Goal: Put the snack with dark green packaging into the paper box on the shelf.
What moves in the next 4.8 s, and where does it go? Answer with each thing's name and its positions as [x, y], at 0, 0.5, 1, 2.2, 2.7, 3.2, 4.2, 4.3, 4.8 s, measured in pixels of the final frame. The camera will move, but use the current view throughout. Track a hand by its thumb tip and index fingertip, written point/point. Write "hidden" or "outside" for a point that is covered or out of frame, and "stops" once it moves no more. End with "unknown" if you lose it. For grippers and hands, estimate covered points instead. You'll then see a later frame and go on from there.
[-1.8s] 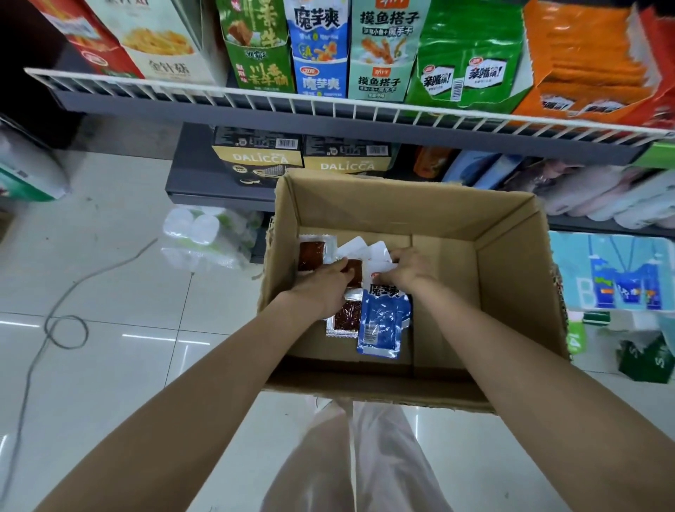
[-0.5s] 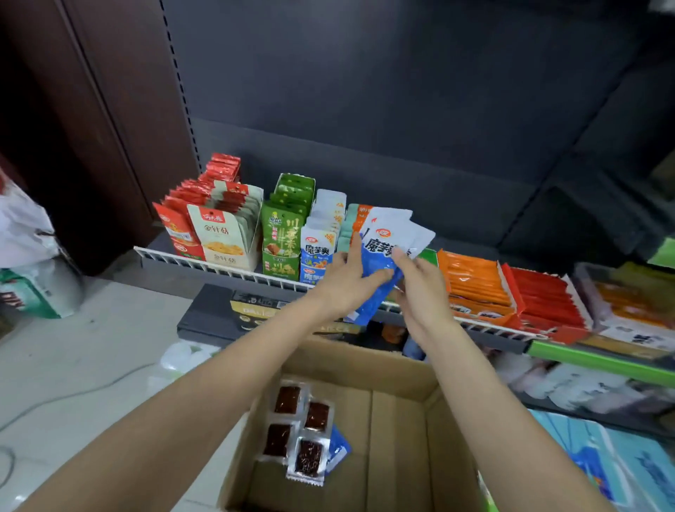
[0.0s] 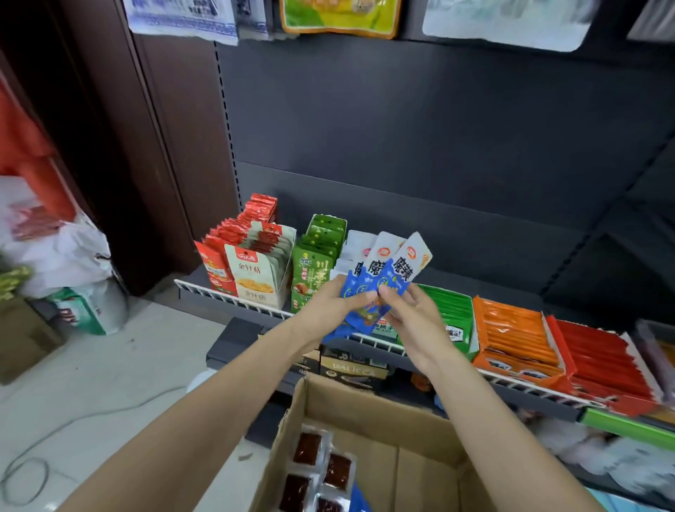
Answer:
bunch of blue and white snack packets: [380, 280] [346, 246] [384, 217] [358, 239] [362, 239] [356, 251] stops
left hand: [376, 293]/[378, 289] [332, 242]/[336, 238] [347, 268]/[352, 243] [332, 267]/[347, 257] [331, 268]/[346, 259] [332, 268]/[348, 260] [337, 326]/[342, 317] [338, 366]/[342, 359] [312, 489]/[309, 479]
right hand: [379, 291]/[383, 277] [352, 255]/[359, 241] [378, 227]/[383, 218] [360, 241]/[365, 232] [371, 225]/[359, 212] [363, 245]/[359, 233] [368, 330]/[356, 323] [366, 377]/[356, 370] [342, 487]/[345, 486]

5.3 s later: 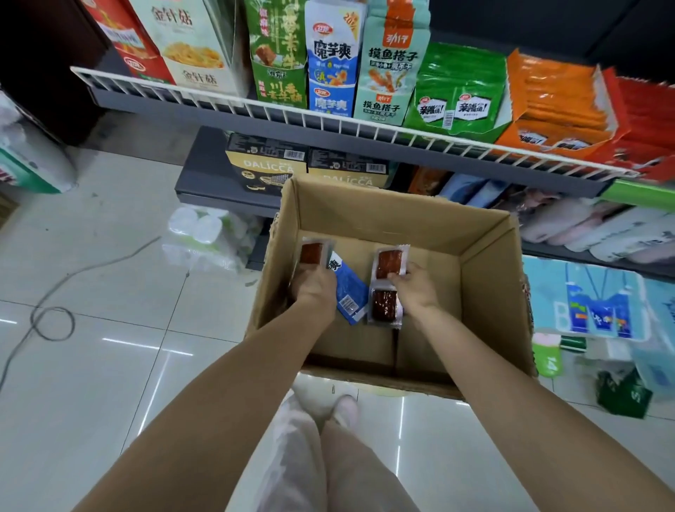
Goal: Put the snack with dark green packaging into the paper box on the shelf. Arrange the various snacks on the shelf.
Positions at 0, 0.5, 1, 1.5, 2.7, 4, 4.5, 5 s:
dark green snack packs with clear backs: [386, 285] [352, 269] [391, 255] [419, 268] [438, 141] [481, 63] [466, 101] [463, 99]
left hand: [313, 290]/[308, 277] [333, 270]/[337, 262] [365, 261]/[379, 246] [364, 262]/[364, 254] [407, 135]/[398, 102] [479, 48]/outside [428, 98]/[439, 84] [427, 85]/[438, 72]
right hand: [392, 273]/[392, 271] [365, 268]/[358, 262] [388, 255]/[387, 248] [423, 263]/[421, 256] [443, 129]/[453, 130] [488, 65]/[480, 26] [487, 113]/[473, 94] [465, 103]/[475, 76]

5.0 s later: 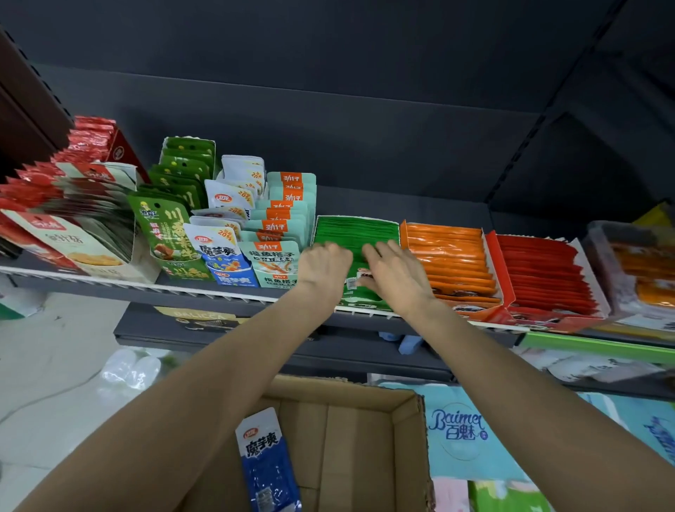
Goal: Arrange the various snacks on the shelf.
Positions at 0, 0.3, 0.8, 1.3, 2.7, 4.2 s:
single blue and white snack packet: [268, 461] [268, 461] [268, 461] [268, 464] [233, 175] [226, 178]
left hand: [316, 266]/[330, 250] [318, 282]/[336, 257] [301, 393]/[297, 388] [242, 464]/[252, 462] [208, 227]/[216, 193] [347, 287]/[353, 238]
right hand: [358, 277]/[365, 251] [375, 279]/[364, 250] [323, 382]/[313, 375] [274, 470]/[277, 460] [242, 185]/[254, 199] [370, 288]/[376, 227]

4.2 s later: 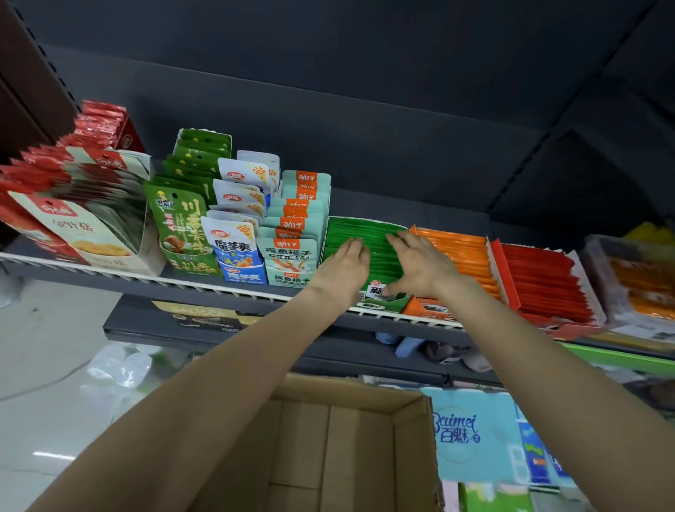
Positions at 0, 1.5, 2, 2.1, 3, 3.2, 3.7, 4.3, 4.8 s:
left hand: [358, 287]/[365, 240] [337, 270]/[363, 214] [334, 269]/[362, 216] [337, 264]/[364, 217] [289, 259]/[295, 177] [291, 250]/[294, 206] [292, 245]/[295, 214] [292, 242]/[296, 212] [287, 252]/[288, 211]
right hand: [381, 289]/[388, 230] [386, 288]/[393, 214] [383, 283]/[392, 220] [383, 278]/[388, 222] [328, 229]/[310, 196] [335, 211]/[313, 204] [316, 198]/[315, 177] [312, 205]/[310, 198] [310, 195]/[303, 177]

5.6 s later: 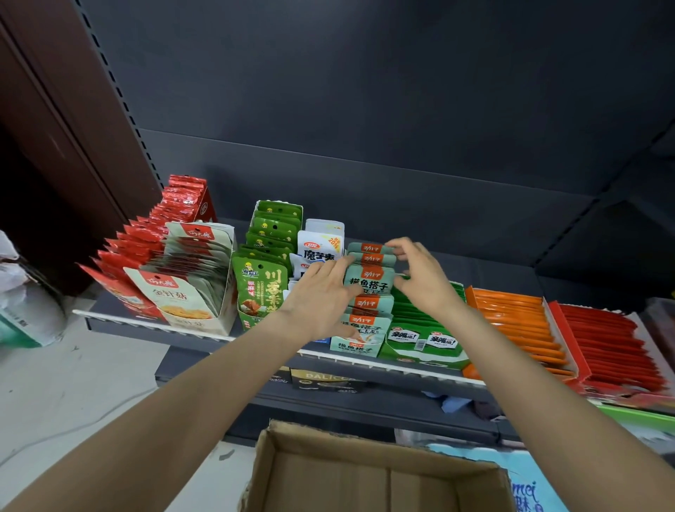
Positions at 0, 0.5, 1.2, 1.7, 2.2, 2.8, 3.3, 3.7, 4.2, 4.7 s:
left hand: [363, 327]/[362, 285] [364, 323]/[367, 270] [362, 318]/[368, 275] [359, 262]/[359, 258] [351, 243]/[358, 237] [360, 320]/[371, 266] [355, 313]/[358, 275] [347, 316]/[363, 265] [360, 264]/[361, 256] [356, 260]/[362, 252]
right hand: [389, 276]/[384, 247] [381, 269]/[376, 254] [381, 264]/[385, 248] [404, 293]/[400, 281] [369, 320]/[371, 299] [369, 354]/[366, 332] [355, 358]/[360, 338] [390, 341]/[382, 328] [363, 330]/[382, 296] [367, 322]/[384, 296]

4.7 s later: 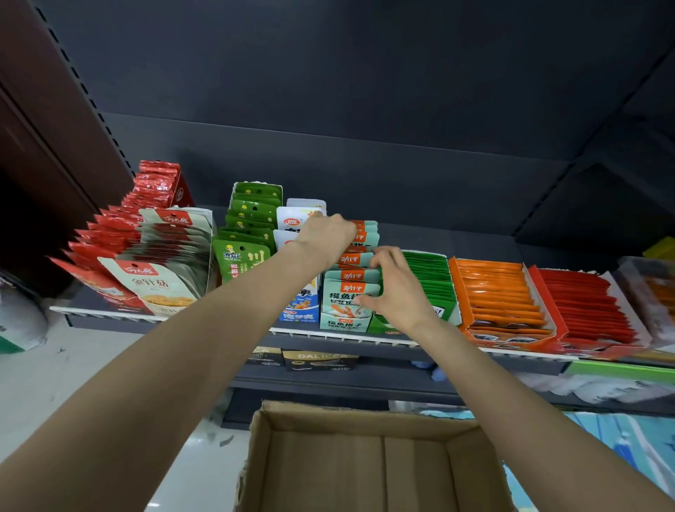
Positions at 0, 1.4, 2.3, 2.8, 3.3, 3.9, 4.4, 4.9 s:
bunch of blue and white snack packets: hidden hidden [285, 243] [286, 237] [286, 230] [294, 231] [306, 237] [294, 237]
single blue and white snack packet: [296, 219] [296, 219] [296, 219] [296, 219] [296, 219] [301, 211] [314, 217] [309, 213]
teal and orange snack packets: [353, 269] [354, 266] [371, 247] stops
left hand: [339, 237]/[345, 228] [367, 256]/[351, 212] [246, 265]/[257, 219] [258, 237]/[263, 196] [271, 223]/[288, 232] [292, 233]/[300, 241] [303, 240]/[302, 221] [298, 220]/[306, 217]
right hand: [353, 297]/[368, 270] [347, 295]/[376, 233] [293, 272]/[301, 222] [296, 282]/[299, 222] [298, 276]/[303, 234] [293, 283]/[308, 223] [293, 279]/[306, 244] [305, 306]/[309, 268]

